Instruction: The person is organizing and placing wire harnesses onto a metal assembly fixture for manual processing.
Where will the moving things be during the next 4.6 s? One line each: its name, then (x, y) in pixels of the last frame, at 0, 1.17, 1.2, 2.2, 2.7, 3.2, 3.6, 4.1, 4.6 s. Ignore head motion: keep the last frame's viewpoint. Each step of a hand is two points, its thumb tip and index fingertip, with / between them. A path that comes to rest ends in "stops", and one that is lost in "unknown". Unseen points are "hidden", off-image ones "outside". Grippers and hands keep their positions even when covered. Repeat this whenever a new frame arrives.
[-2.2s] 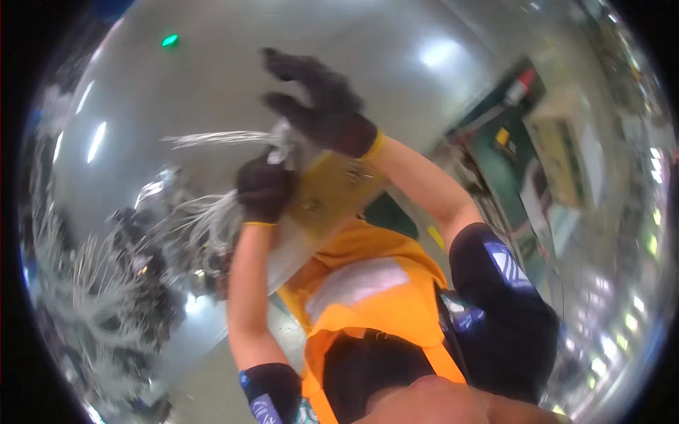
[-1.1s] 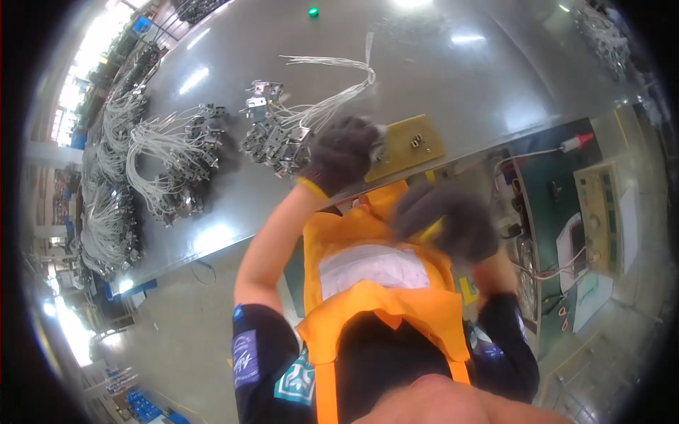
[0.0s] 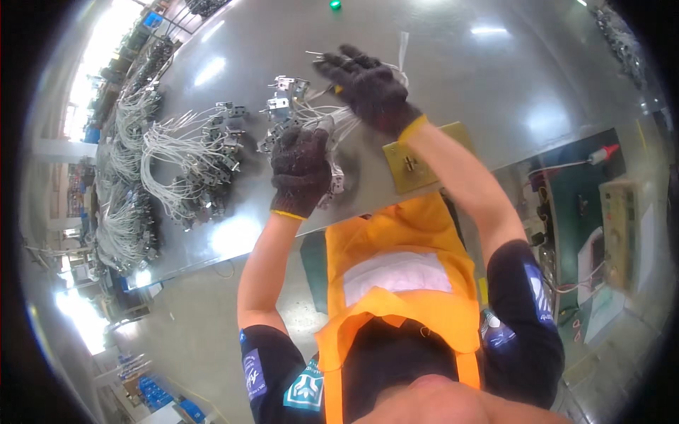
tied bundle of white wires with metal switches: (331, 119) (316, 126) (315, 126) (344, 126) (341, 116) (324, 117) stops
small yellow-handled screwdriver: (336, 87) (350, 77) (350, 77) (351, 78) (403, 99) (428, 169) (422, 166) hidden hidden
left hand: (322, 150)/(326, 130) (298, 121)/(295, 108) (298, 122)/(293, 107) (398, 197)/(397, 170) (402, 174)/(395, 153) (405, 173)/(389, 144) (409, 170)/(387, 141) (412, 167)/(406, 138) (414, 169)/(406, 141)
right hand: (344, 94)/(329, 71) (354, 82)/(344, 72) (353, 82)/(342, 72) (363, 76)/(352, 67) (416, 85)/(407, 68) (434, 173)/(428, 159) (429, 177)/(427, 154) (420, 176)/(417, 164) (415, 177)/(414, 164)

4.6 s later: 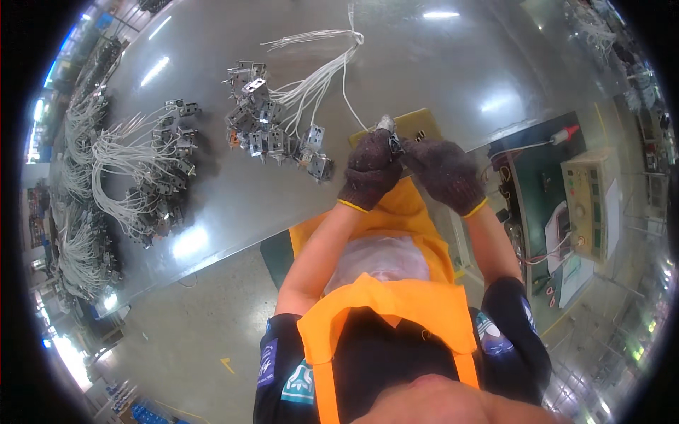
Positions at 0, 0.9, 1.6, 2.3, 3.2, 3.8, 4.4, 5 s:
tied bundle of white wires with metal switches: (297, 98) (298, 95) (307, 98) (317, 95) (320, 91) (327, 89) stops
small yellow-handled screwdriver: hidden (423, 159) (431, 142) (415, 153) (377, 192) (431, 130) hidden hidden
left hand: (399, 151)/(392, 121) (399, 157)/(387, 133) (365, 159)/(362, 133) (394, 149)/(384, 124) (352, 175)/(359, 143) (382, 150)/(366, 123) (395, 153)/(382, 123) (398, 154)/(391, 129)
right hand: (408, 158)/(405, 145) (409, 170)/(405, 149) (421, 148)/(414, 134) (417, 160)/(410, 142) (377, 196)/(371, 177) (422, 129)/(416, 113) (410, 162)/(406, 148) (408, 166)/(408, 162)

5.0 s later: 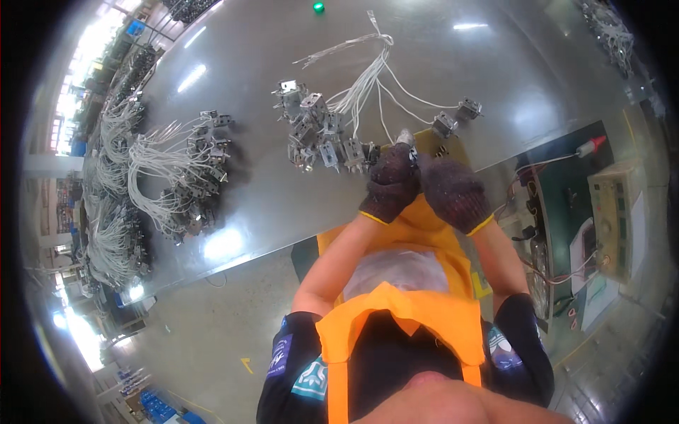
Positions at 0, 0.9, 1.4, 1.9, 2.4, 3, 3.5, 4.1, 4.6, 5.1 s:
tied bundle of white wires with metal switches: (350, 104) (351, 100) (340, 102) (345, 108) (345, 107) (355, 104) (354, 104) (340, 106) (347, 104) (327, 133)
small yellow-handled screwdriver: hidden (429, 169) (454, 152) (451, 157) (429, 170) (432, 170) (433, 171) (452, 153) (345, 110) hidden
left hand: (418, 170)/(411, 145) (404, 164)/(401, 135) (382, 181)/(383, 147) (412, 169)/(395, 140) (416, 165)/(399, 138) (423, 168)/(414, 155) (391, 177)/(393, 150) (298, 153)/(312, 140) (289, 144)/(301, 120) (268, 186)/(258, 160)
right hand: (425, 181)/(425, 177) (417, 170)/(416, 145) (442, 157)/(437, 133) (440, 160)/(433, 143) (431, 177)/(425, 159) (425, 177)/(426, 174) (410, 175)/(417, 143) (436, 153)/(443, 124) (337, 119)/(332, 104) (391, 125)/(375, 110)

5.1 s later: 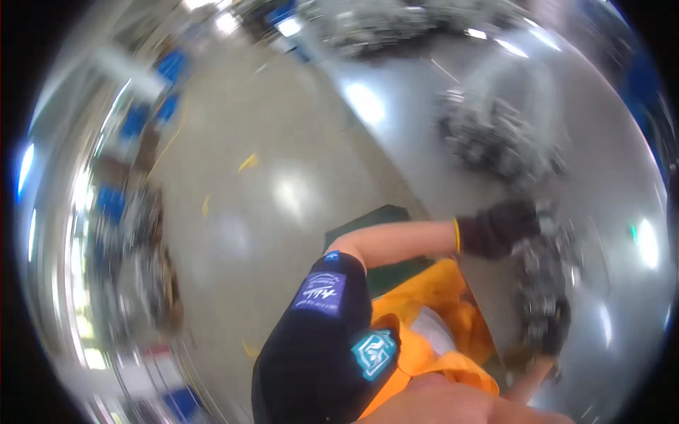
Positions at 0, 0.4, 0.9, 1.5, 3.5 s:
tied bundle of white wires with metal switches: (552, 278) (547, 252) (547, 252) (547, 252) (548, 276)
left hand: (513, 235)/(539, 225) (473, 223)/(479, 204) (476, 227)/(484, 204) (486, 229)/(492, 205) (519, 340)/(528, 331)
right hand: (548, 317)/(557, 298) (530, 246)/(526, 232) (530, 246)/(526, 231) (529, 241)/(524, 226) (542, 291)/(544, 269)

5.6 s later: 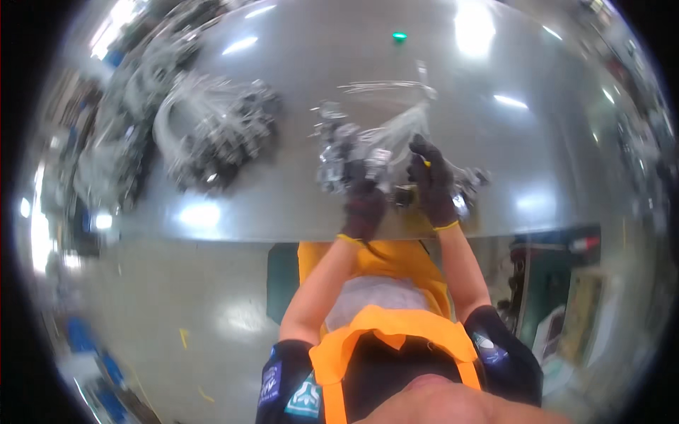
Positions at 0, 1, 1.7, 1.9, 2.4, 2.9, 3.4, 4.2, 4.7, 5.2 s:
tied bundle of white wires with metal switches: (387, 143) (392, 152) (392, 152) (391, 147) (385, 136) (385, 143) (388, 139) (382, 137) (385, 140) (376, 136)
small yellow-handled screwdriver: (426, 162) hidden hidden hidden (455, 219) (443, 220) hidden hidden hidden (365, 263)
left hand: (382, 188)/(376, 169) (396, 194)/(394, 158) (412, 198)/(427, 182) (397, 212)/(396, 185) (402, 208)/(404, 182) (428, 221)/(423, 191) (437, 227)/(434, 197) (436, 222)/(428, 196) (396, 216)/(409, 191) (365, 192)/(377, 166)
right hand: (418, 165)/(416, 146) (230, 348)/(226, 330) (189, 388)/(179, 375) (234, 348)/(220, 331) (443, 216)/(449, 196) (441, 231)/(440, 213) (436, 235)/(439, 219) (331, 238)/(339, 221) (265, 323)/(265, 308) (359, 273)/(347, 245)

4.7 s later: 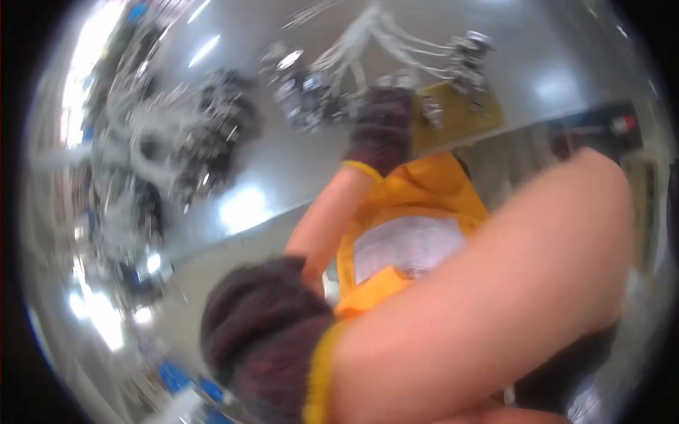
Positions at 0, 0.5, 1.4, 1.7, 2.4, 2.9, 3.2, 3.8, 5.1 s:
tied bundle of white wires with metal switches: (355, 53) (343, 54) (349, 58) (335, 59) (376, 56) (384, 51) (383, 49) (387, 43) (396, 52)
small yellow-handled screwdriver: hidden (385, 197) (401, 113) (403, 111) (501, 84) (461, 120) hidden hidden (480, 108)
left hand: (406, 130)/(409, 97) (360, 117)/(360, 84) (398, 138)/(379, 102) (385, 145)/(368, 103) (423, 126)/(406, 100) (446, 121)/(425, 90) (449, 123)/(441, 91) (456, 120)/(443, 89) (440, 117)/(419, 90)
right hand: (301, 301)/(293, 287) (381, 212)/(358, 184) (380, 125)/(383, 104) (385, 128)/(381, 109) (489, 83)/(487, 66) (469, 127)/(457, 107) (456, 132)/(453, 116) (458, 128)/(459, 122) (478, 110)/(470, 98)

